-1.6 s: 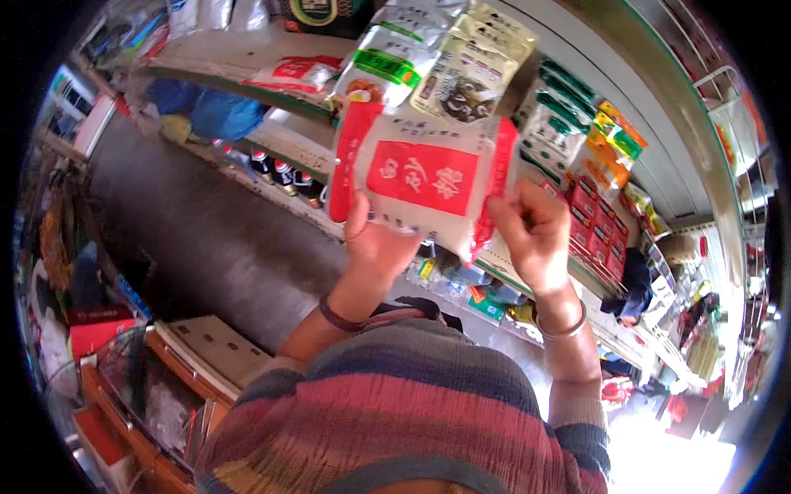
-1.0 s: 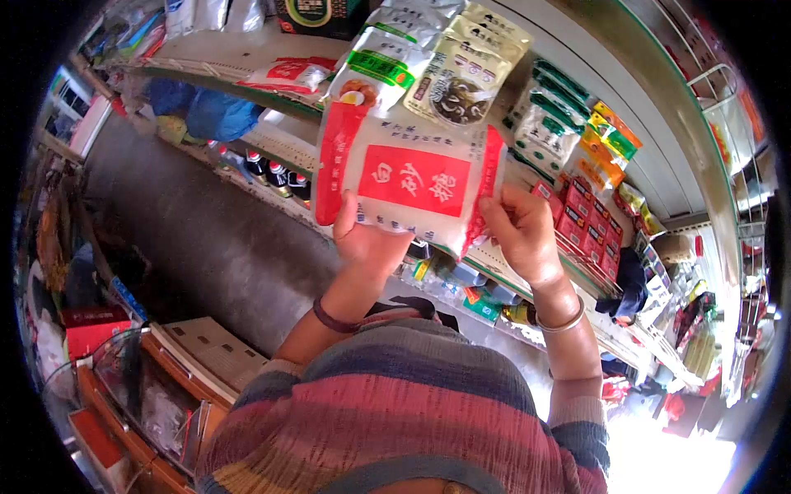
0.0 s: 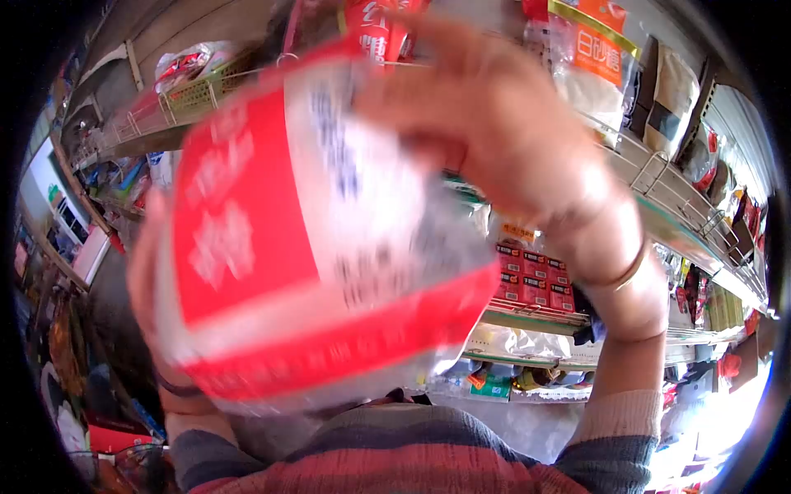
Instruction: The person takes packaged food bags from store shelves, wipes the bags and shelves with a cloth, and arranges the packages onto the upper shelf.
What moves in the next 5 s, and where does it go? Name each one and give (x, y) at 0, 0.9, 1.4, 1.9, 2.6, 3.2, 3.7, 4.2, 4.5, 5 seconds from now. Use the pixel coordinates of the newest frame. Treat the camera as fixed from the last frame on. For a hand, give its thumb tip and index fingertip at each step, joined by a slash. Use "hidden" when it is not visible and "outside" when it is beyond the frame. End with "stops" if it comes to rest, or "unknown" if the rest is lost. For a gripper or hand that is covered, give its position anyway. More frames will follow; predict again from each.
red and white sugar bag: (315, 228) (483, 15) (481, 20) (477, 31) (470, 27) (471, 21) (474, 23) (481, 37) stops
left hand: (140, 212)/(213, 168) (470, 2)/outside outside (462, 14)/(459, 7) (459, 13)/(461, 13) (447, 56)/(449, 59) (446, 56)/(443, 57) outside (203, 175)/(199, 168) (246, 215)/(235, 222)
right hand: (375, 100)/(350, 73) (494, 17)/(506, 13) (484, 38)/(494, 27) (503, 47)/(491, 17) (504, 30)/(504, 30) (490, 17)/(499, 20) (502, 28)/(502, 27) outside (438, 287)/(444, 274) (399, 314)/(399, 304)

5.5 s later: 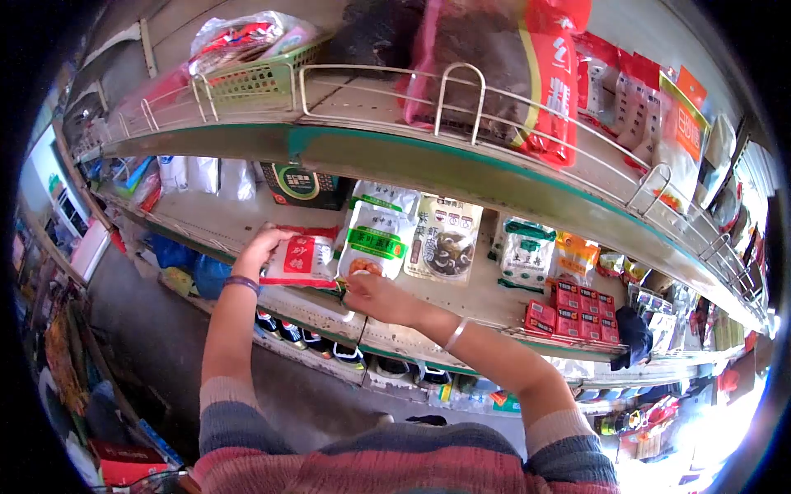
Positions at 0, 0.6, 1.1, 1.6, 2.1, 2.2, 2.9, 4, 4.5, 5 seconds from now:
red and white sugar bag: (300, 257) (285, 297) (638, 211) (749, 186) (734, 173) (727, 169) (691, 169) stops
orange-labeled sugar bag: (680, 136) (680, 136) (680, 136) (680, 136) (686, 151) (687, 151) (702, 157) (736, 205) (754, 205) (754, 205)
red and white sugar bag: hidden hidden (673, 141) (673, 141) (673, 141) (673, 141) (673, 141) (692, 145) (690, 112) (665, 46)
left hand: (289, 230)/(290, 229) (248, 279)/(241, 255) (573, 240)/(473, 16) unknown
right hand: (347, 300)/(350, 292) (323, 324)/(332, 311) (660, 342)/(673, 284) (767, 196)/(755, 183) (748, 183)/(742, 181) (741, 177)/(736, 177) (700, 184)/(702, 192) (713, 157)/(710, 155) (688, 99)/(680, 99) (612, 104)/(602, 97)

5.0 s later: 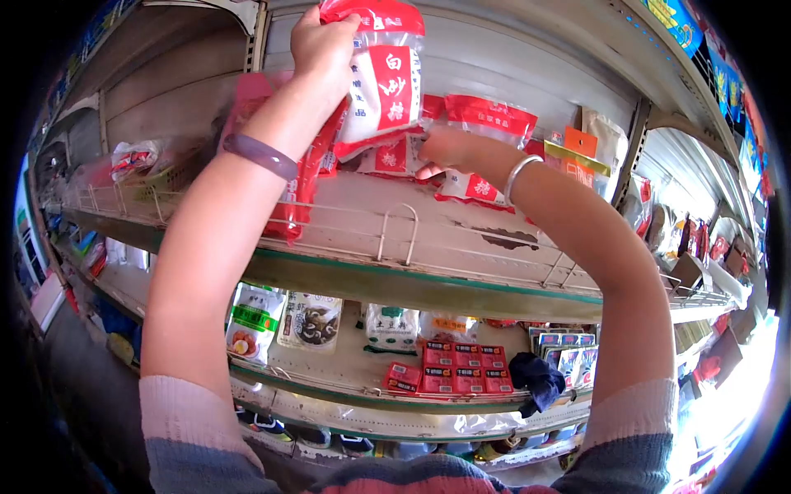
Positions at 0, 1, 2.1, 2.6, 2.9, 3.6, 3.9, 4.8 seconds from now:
red and white sugar bag: (393, 151) (508, 178) (601, 189) stops
red and white sugar bag: (381, 80) (383, 73) (415, 96) (393, 130) (399, 129) (403, 131) (403, 135) hidden
red and white sugar bag: (484, 148) (484, 148) (484, 148) (484, 148) (484, 148) (484, 148) (483, 149) (395, 139)
left hand: (355, 16)/(349, 8) (329, 6)/(319, 6) (406, 37)/(404, 28) (383, 70)/(385, 68) (392, 74)/(395, 72) (396, 90)/(399, 83) (448, 103)/(459, 89) (375, 79)/(383, 74)
right hand: (419, 158)/(412, 155) (538, 153)/(545, 164) (428, 62)/(453, 32) (403, 100)/(409, 95) (411, 102)/(420, 94) (464, 82)/(461, 67) (522, 120)/(519, 109) (434, 94)/(425, 90)

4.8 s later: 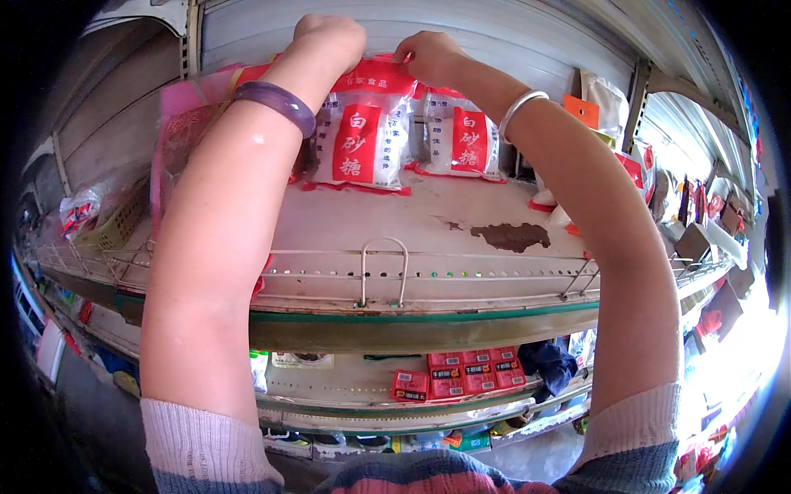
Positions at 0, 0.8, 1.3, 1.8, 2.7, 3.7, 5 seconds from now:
red and white sugar bag: (633, 175) (633, 175) (633, 175) (630, 219) (497, 125) (384, 143) (424, 133)
red and white sugar bag: (540, 156) (540, 156) (540, 156) (540, 156) (540, 156) (540, 156) (550, 173)
orange-labeled sugar bag: (575, 154) (575, 154) (575, 154) (575, 154) (575, 154) (575, 154) (591, 182)
red and white sugar bag: (362, 130) (378, 125) (400, 123) stops
left hand: (329, 57)/(338, 50) (340, 51)/(341, 49) (520, 106)/(509, 99) (614, 200)/(590, 197) (441, 64)/(445, 58) (348, 103)/(337, 85) (577, 142)/(566, 142)
right hand: (407, 65)/(394, 62) (447, 60)/(439, 51) (631, 157)/(637, 156) (639, 201)/(634, 196) (519, 85)/(516, 70) (471, 91)/(471, 106) (602, 163)/(599, 162)

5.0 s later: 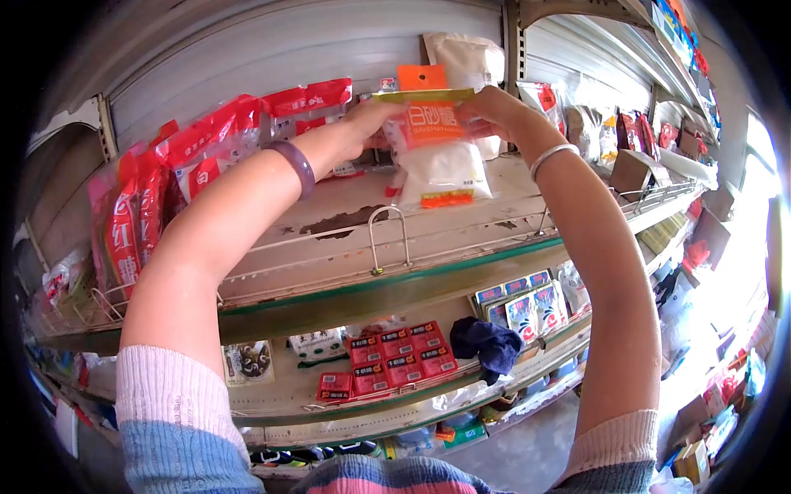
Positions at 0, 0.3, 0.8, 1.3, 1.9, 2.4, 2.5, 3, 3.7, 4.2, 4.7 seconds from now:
red and white sugar bag: (222, 161) (222, 161) (222, 161) (205, 186) (199, 172) (179, 160) (192, 162) (207, 146) (290, 153) (308, 152) (310, 154)
red and white sugar bag: (398, 148) (392, 151) (260, 157) (251, 165) hidden hidden hidden hidden hidden hidden hidden
orange-labeled sugar bag: (436, 142) (437, 135) (328, 129) (314, 147) (315, 146) (327, 103) (337, 100) (213, 165) (229, 182) stops
left hand: (409, 107)/(406, 112) (402, 95)/(404, 91) (286, 88)/(287, 87) (209, 113)/(203, 107) (187, 102)/(194, 95) (175, 60)/(180, 52) (188, 64)/(195, 59) (194, 46)/(201, 42) (279, 73)/(282, 66) (297, 82)/(299, 78) (289, 74)/(294, 58)
right hand: (456, 118)/(455, 118) (452, 100)/(447, 104) (353, 87)/(353, 89) (329, 103)/(342, 102) (328, 106)/(329, 102) (333, 61)/(332, 58) (335, 62)/(335, 57) (242, 110)/(238, 111) (342, 131)/(336, 132) (326, 138)/(337, 149) (344, 152)/(350, 154)

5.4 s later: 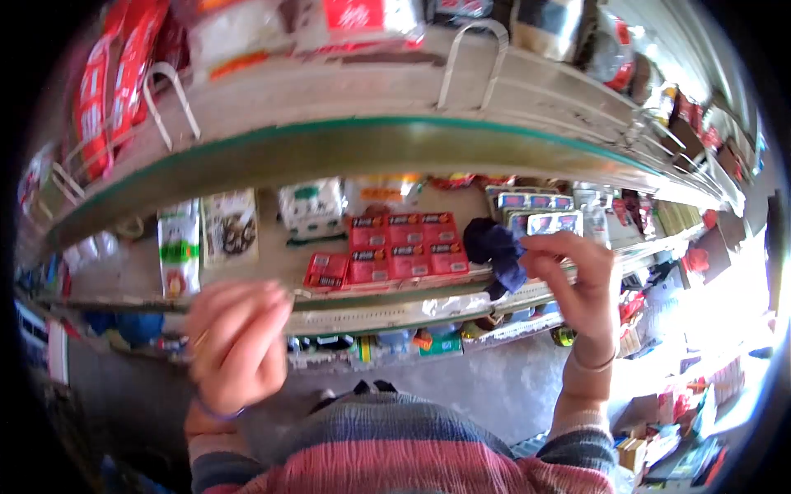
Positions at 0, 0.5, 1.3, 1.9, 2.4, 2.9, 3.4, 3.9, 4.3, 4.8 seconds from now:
dark blue cloth: (494, 253) (492, 251) (418, 234) (465, 203) (487, 236) (467, 234) (400, 226) (350, 251) (383, 312) (336, 286)
left hand: (269, 314)/(285, 305) (328, 334)/(330, 322) (323, 286)/(323, 274) (321, 279)/(317, 253) (324, 280)/(318, 252) (324, 281)/(319, 253) (327, 290)/(324, 266) (326, 291)/(327, 264) (325, 293)/(320, 251) (325, 297)/(334, 265)
right hand: (540, 257)/(532, 243) (504, 268)/(518, 241) (421, 251)/(423, 217) (471, 196)/(493, 169) (495, 227)/(519, 211) (477, 223)/(494, 206) (391, 234)/(402, 204) (364, 265)/(346, 246) (388, 295)/(369, 287) (333, 304)/(322, 277)

